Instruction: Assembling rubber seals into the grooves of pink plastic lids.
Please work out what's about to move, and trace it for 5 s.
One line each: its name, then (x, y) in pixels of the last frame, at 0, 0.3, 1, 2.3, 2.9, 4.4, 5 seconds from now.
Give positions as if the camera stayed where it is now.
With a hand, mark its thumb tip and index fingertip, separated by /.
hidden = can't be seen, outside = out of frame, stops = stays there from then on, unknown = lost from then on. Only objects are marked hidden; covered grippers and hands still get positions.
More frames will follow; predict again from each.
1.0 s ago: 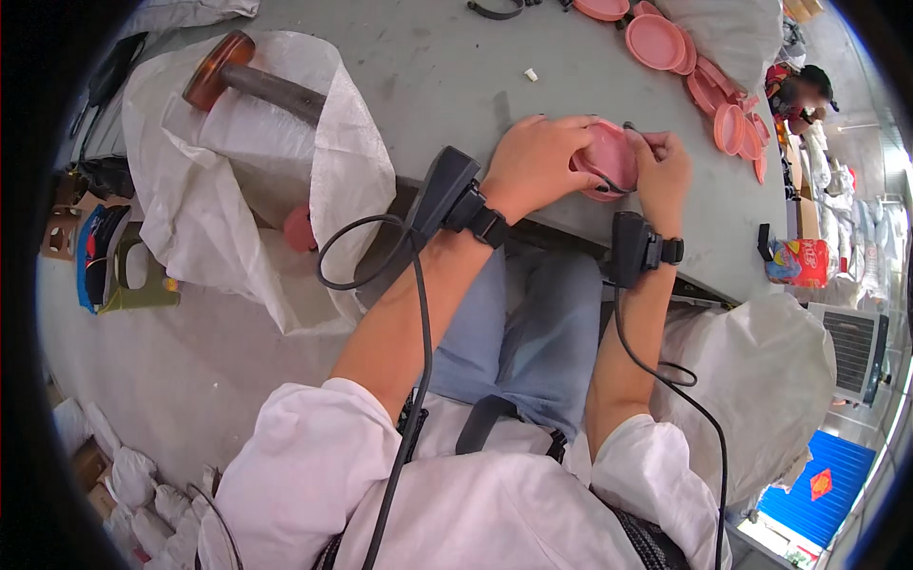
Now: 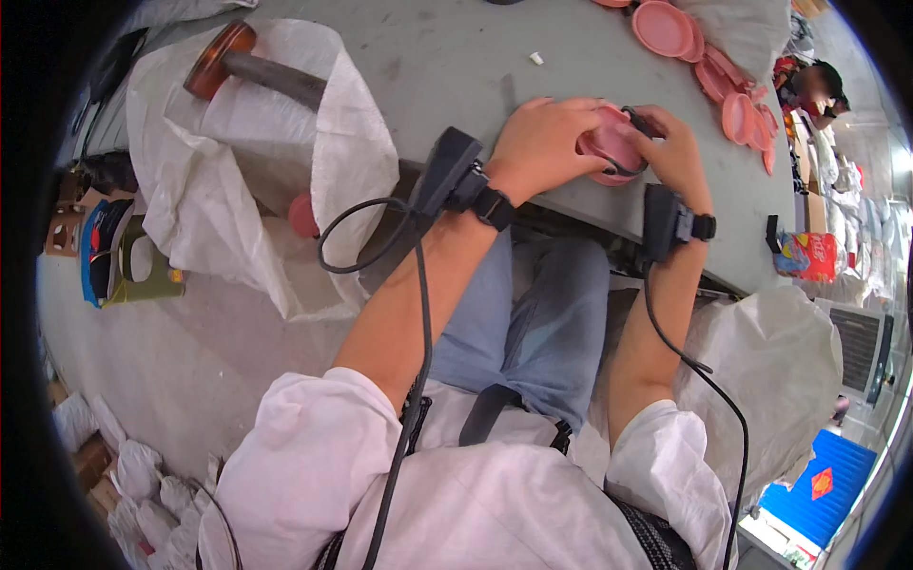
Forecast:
pink plastic lid: (611, 144) (573, 135) (593, 151) (580, 165) (573, 154) hidden hidden
curved black strip: (638, 123) (560, 158) hidden (595, 132) (580, 114) hidden hidden
curved black strip: (502, 4) (502, 4) (502, 4) (502, 4) (502, 4) (502, 4) (577, 108)
left hand: (604, 167)/(610, 123) (564, 163)/(568, 133) (589, 175)/(597, 118) (591, 167)/(571, 54) (575, 151)/(578, 90) (422, 36)/(415, 0) (560, 93)/(567, 84)
right hand: (631, 121)/(632, 118) (591, 117)/(598, 113) (609, 148)/(619, 133) (603, 129)/(610, 114) (599, 111)/(596, 115) (608, 120)/(598, 120) (594, 117)/(630, 96)

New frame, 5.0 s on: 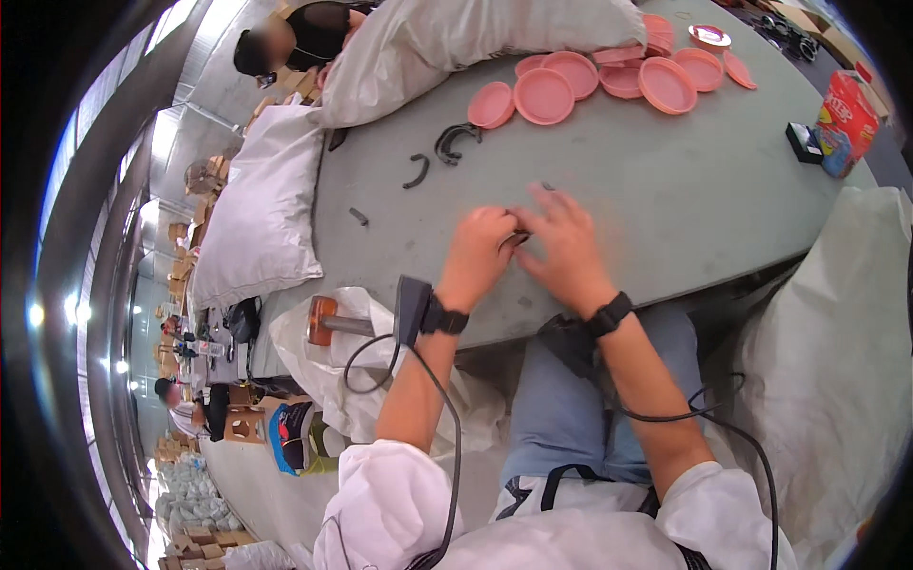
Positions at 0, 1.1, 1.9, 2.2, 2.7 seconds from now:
pink plastic lid: (544, 95) (507, 108) (488, 174) (497, 171) (475, 180)
curved black strip: (514, 238) (564, 141) (528, 192) (530, 185) (527, 164)
left hand: (507, 230)/(506, 219) (508, 127)/(505, 121) (517, 211)/(501, 187) (520, 212)/(507, 185) (503, 202)/(493, 196)
right hand: (529, 234)/(532, 198) (575, 110)/(568, 133) (500, 180)/(510, 189) (504, 185)/(525, 186) (506, 172)/(514, 180)

